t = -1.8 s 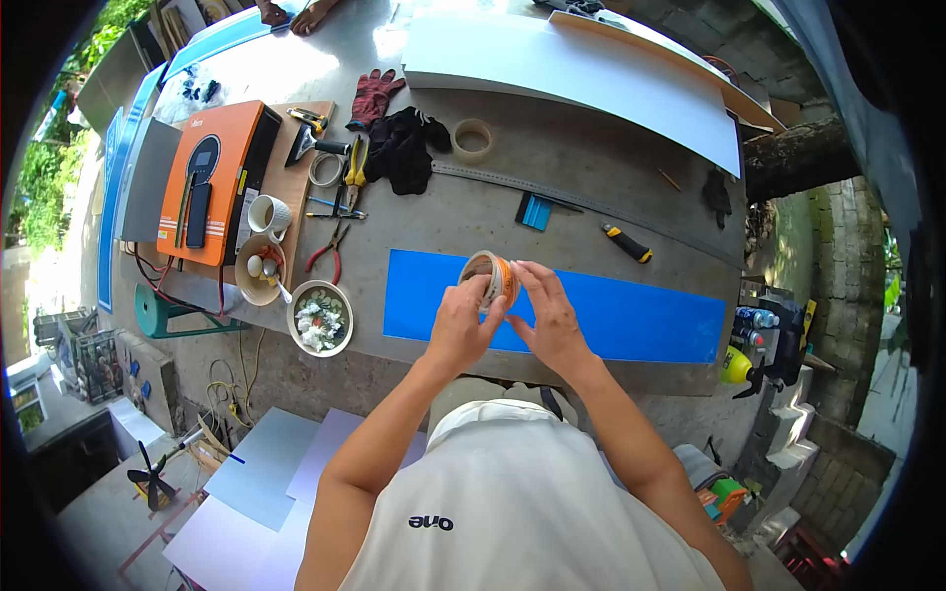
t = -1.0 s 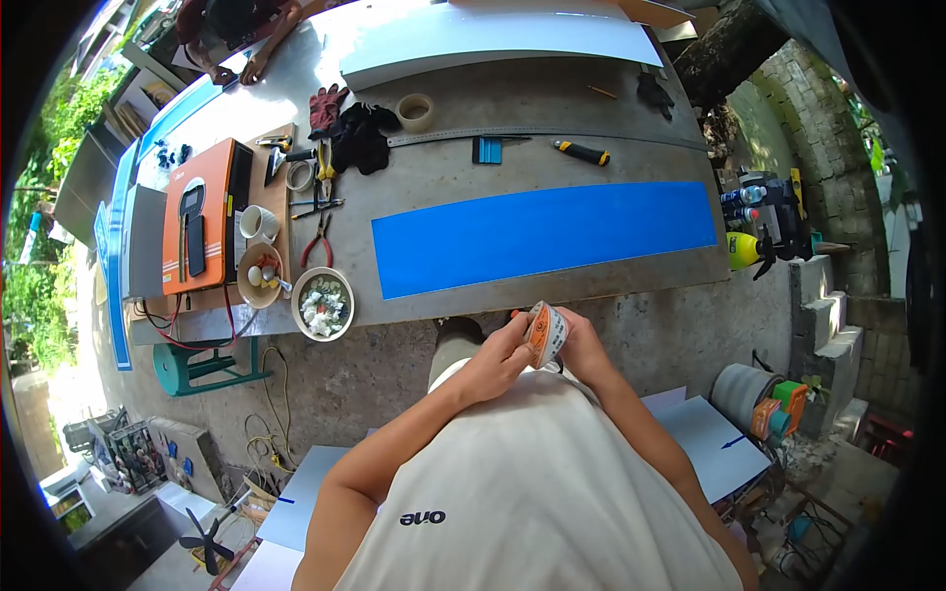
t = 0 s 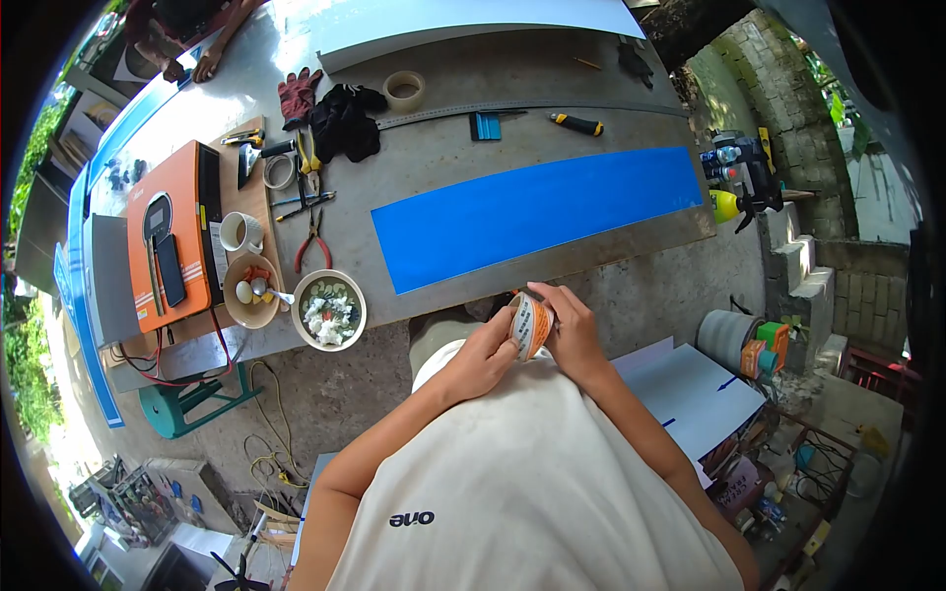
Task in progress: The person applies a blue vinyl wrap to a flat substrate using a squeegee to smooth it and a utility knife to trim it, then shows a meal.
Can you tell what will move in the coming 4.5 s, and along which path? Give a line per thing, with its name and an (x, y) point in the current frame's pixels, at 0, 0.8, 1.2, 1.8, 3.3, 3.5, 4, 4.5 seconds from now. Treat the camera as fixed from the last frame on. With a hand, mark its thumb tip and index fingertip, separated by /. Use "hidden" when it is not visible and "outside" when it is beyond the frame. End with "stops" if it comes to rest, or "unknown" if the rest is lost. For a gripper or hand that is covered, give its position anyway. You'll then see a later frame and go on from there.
clear tape roll with orange print: (531, 325) (497, 305) (488, 303) (482, 292) (531, 279) (567, 267) (611, 239) (619, 230)
left hand: (513, 344)/(528, 318) (501, 324)/(499, 302) (496, 328)/(494, 301) (494, 326)/(486, 294) (540, 300)/(531, 278) (580, 288)/(566, 262) (622, 257)/(617, 246) (630, 246)/(624, 235)
right hand: (539, 315)/(534, 285) (527, 324)/(521, 287) (514, 323)/(519, 308) (514, 306)/(519, 298) (552, 291)/(556, 281) (582, 268)/(581, 270) (625, 241)/(623, 245) (629, 232)/(627, 237)

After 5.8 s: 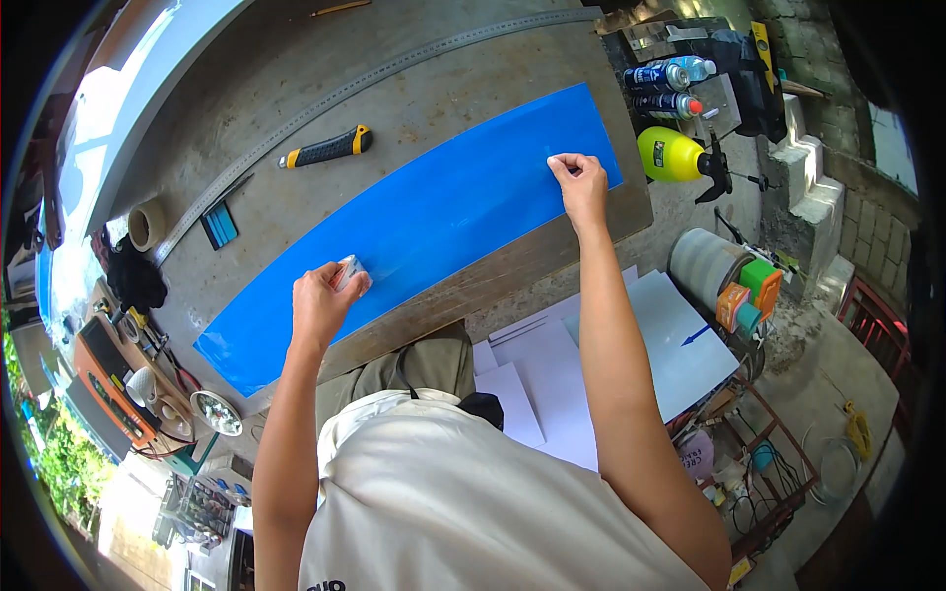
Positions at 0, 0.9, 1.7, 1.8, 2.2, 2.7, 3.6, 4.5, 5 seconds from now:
teal squeegee with black edge: (219, 226) (219, 226) (219, 226) (219, 226) (219, 226) (219, 226) (208, 219) (493, 180) (574, 143)
right hand: (550, 160)/(556, 161) (550, 157)/(558, 159) (549, 157)/(557, 159) (548, 159)/(558, 161) (551, 150)/(569, 158) (363, 132)/(379, 133) (212, 190)/(230, 180) (500, 200)/(512, 183) (575, 156)/(592, 149)

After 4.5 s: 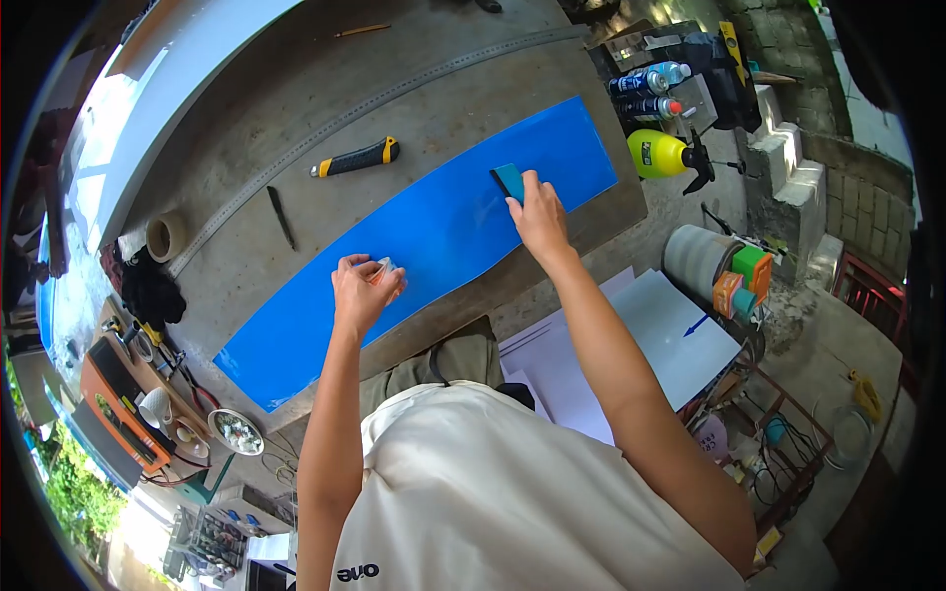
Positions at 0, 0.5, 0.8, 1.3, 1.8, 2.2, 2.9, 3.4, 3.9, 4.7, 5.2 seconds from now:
clear tape roll with orange print: (384, 275) (386, 276) (387, 275) (388, 272) (391, 272) (391, 270) (391, 276) (362, 296) (364, 293) (319, 329) (293, 348)
teal squeegee with black edge: (508, 183) (574, 148) (531, 165) (491, 196) (472, 209) (564, 159) (458, 215) (460, 217) (412, 250) (385, 270) (379, 274)
left hand: (400, 275)/(381, 272) (398, 273)/(381, 271) (400, 272)/(383, 270) (404, 275)/(388, 268) (404, 272)/(387, 265) (403, 271)/(386, 263) (406, 278)/(386, 277) (380, 302)/(354, 299) (382, 302)/(363, 299) (335, 330)/(325, 326) (305, 354)/(295, 349)
right hand: (516, 200)/(526, 184) (576, 159)/(590, 152) (534, 171)/(548, 168) (492, 204)/(506, 196) (476, 217)/(491, 198) (555, 163)/(572, 159) (459, 222)/(475, 211) (455, 224)/(477, 209) (409, 258)/(429, 234) (380, 274)/(398, 263) (372, 284)/(394, 260)

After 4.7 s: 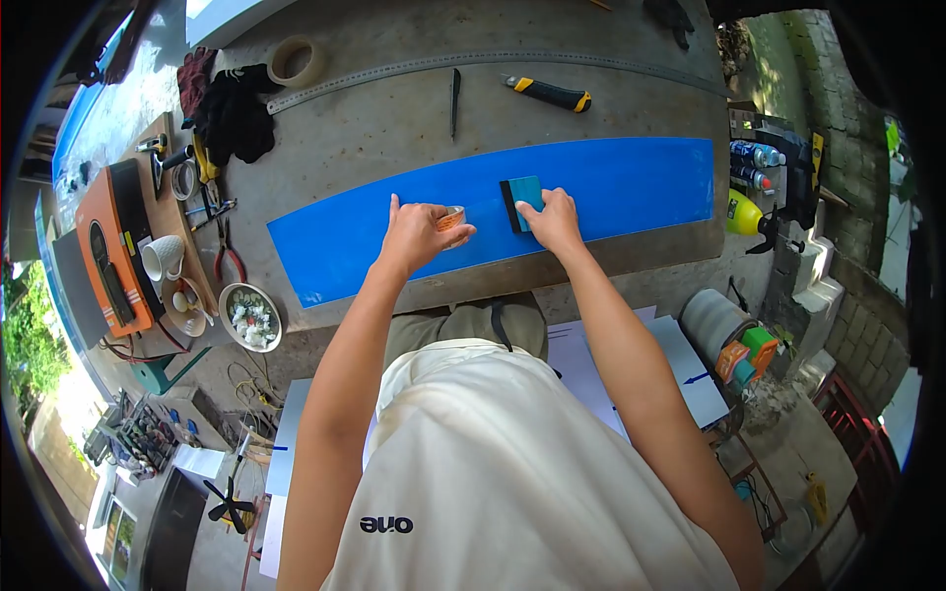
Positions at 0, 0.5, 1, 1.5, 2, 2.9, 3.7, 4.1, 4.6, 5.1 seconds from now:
clear tape roll with orange print: (449, 225) (407, 234) (392, 241) (363, 244) (342, 253) (335, 254) (343, 251) (338, 254) stops
teal squeegee with black edge: (522, 202) (512, 204) (475, 212) (456, 218) (432, 223) (400, 232) (369, 236) (466, 224) (481, 224) (481, 224)
yellow and black utility knife: (548, 93) (548, 93) (548, 93) (548, 93) (548, 93) (548, 93) (548, 93) (548, 93) (543, 90) (386, 259)
left hand: (474, 231)/(453, 226) (423, 245)/(403, 238) (407, 257)/(391, 248) (380, 258)/(362, 246) (354, 266)/(339, 260) (349, 263)/(330, 256) (357, 261)/(337, 246) stops
right hand: (519, 203)/(534, 201) (507, 209)/(530, 197) (469, 218)/(495, 208) (452, 225)/(475, 223) (429, 230)/(451, 227) (400, 238)/(419, 229) (372, 248)/(388, 237) (467, 226)/(489, 217) (548, 102)/(549, 79) (391, 266)/(384, 244)

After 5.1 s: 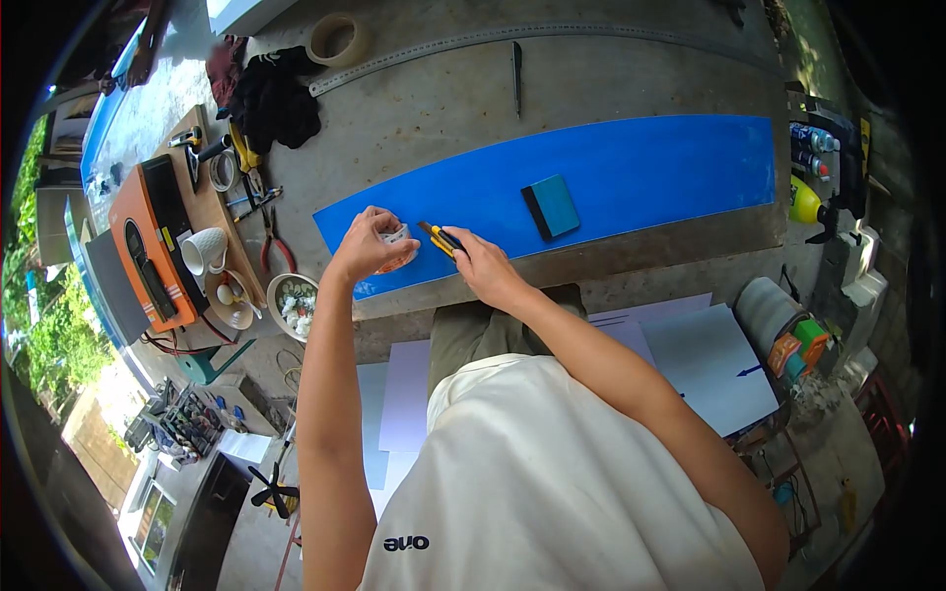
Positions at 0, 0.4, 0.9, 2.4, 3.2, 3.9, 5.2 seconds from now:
clear tape roll with orange print: (393, 242) (393, 243) (394, 244) (337, 119) stops
teal squeegee with black edge: (551, 207) (551, 207) (551, 207) (417, 231) (495, 215) stops
yellow and black utility knife: (449, 245) (445, 243) (566, 141) (586, 119) stops
long steel ruler: (579, 28) (579, 28) (579, 28) (579, 28) (565, 27) (569, 29) (393, 348)
left hand: (414, 245)/(394, 232) (415, 245)/(396, 232) (413, 244)/(395, 229) (364, 265)/(328, 240) (297, 319)/(289, 306) (388, 336)/(381, 317) (239, 560)/(246, 550)
right hand: (455, 252)/(447, 229) (453, 249)/(445, 227) (572, 154)/(571, 132) (416, 234)/(432, 222) (553, 35)/(539, 9) (566, 30)/(552, 10) (255, 417)/(234, 391)

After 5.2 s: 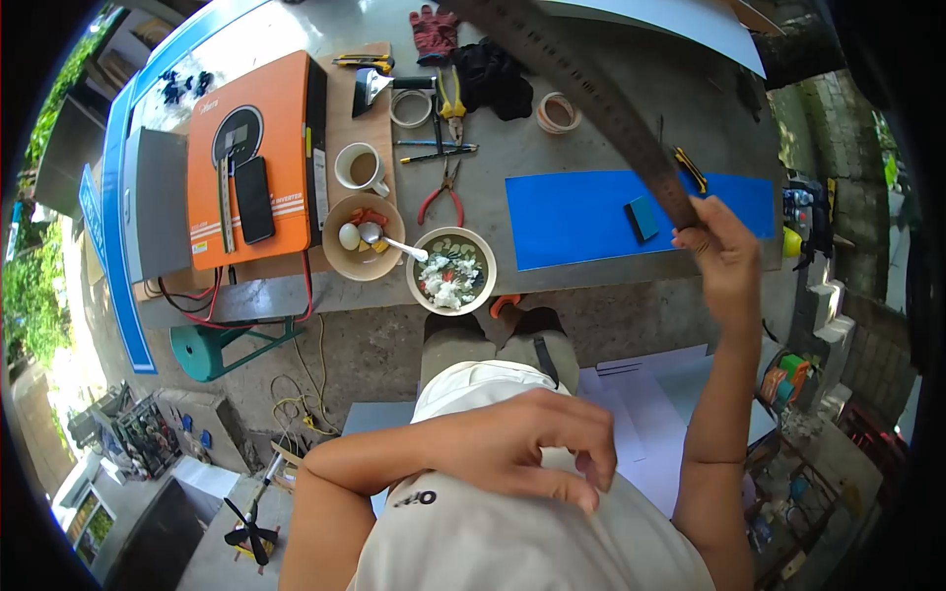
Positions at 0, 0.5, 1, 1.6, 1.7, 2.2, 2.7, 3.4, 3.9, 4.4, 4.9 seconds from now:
long steel ruler: (695, 233) (561, 344) (559, 321) (570, 311) (570, 311) (569, 310) (569, 307) (570, 305) (570, 306) (560, 317) (571, 306)
left hand: (592, 512)/(593, 488) (526, 277)/(520, 244) (551, 251)/(547, 195) stops
right hand: (683, 229)/(676, 201) (555, 350)/(552, 336) (553, 325)/(553, 314) stops

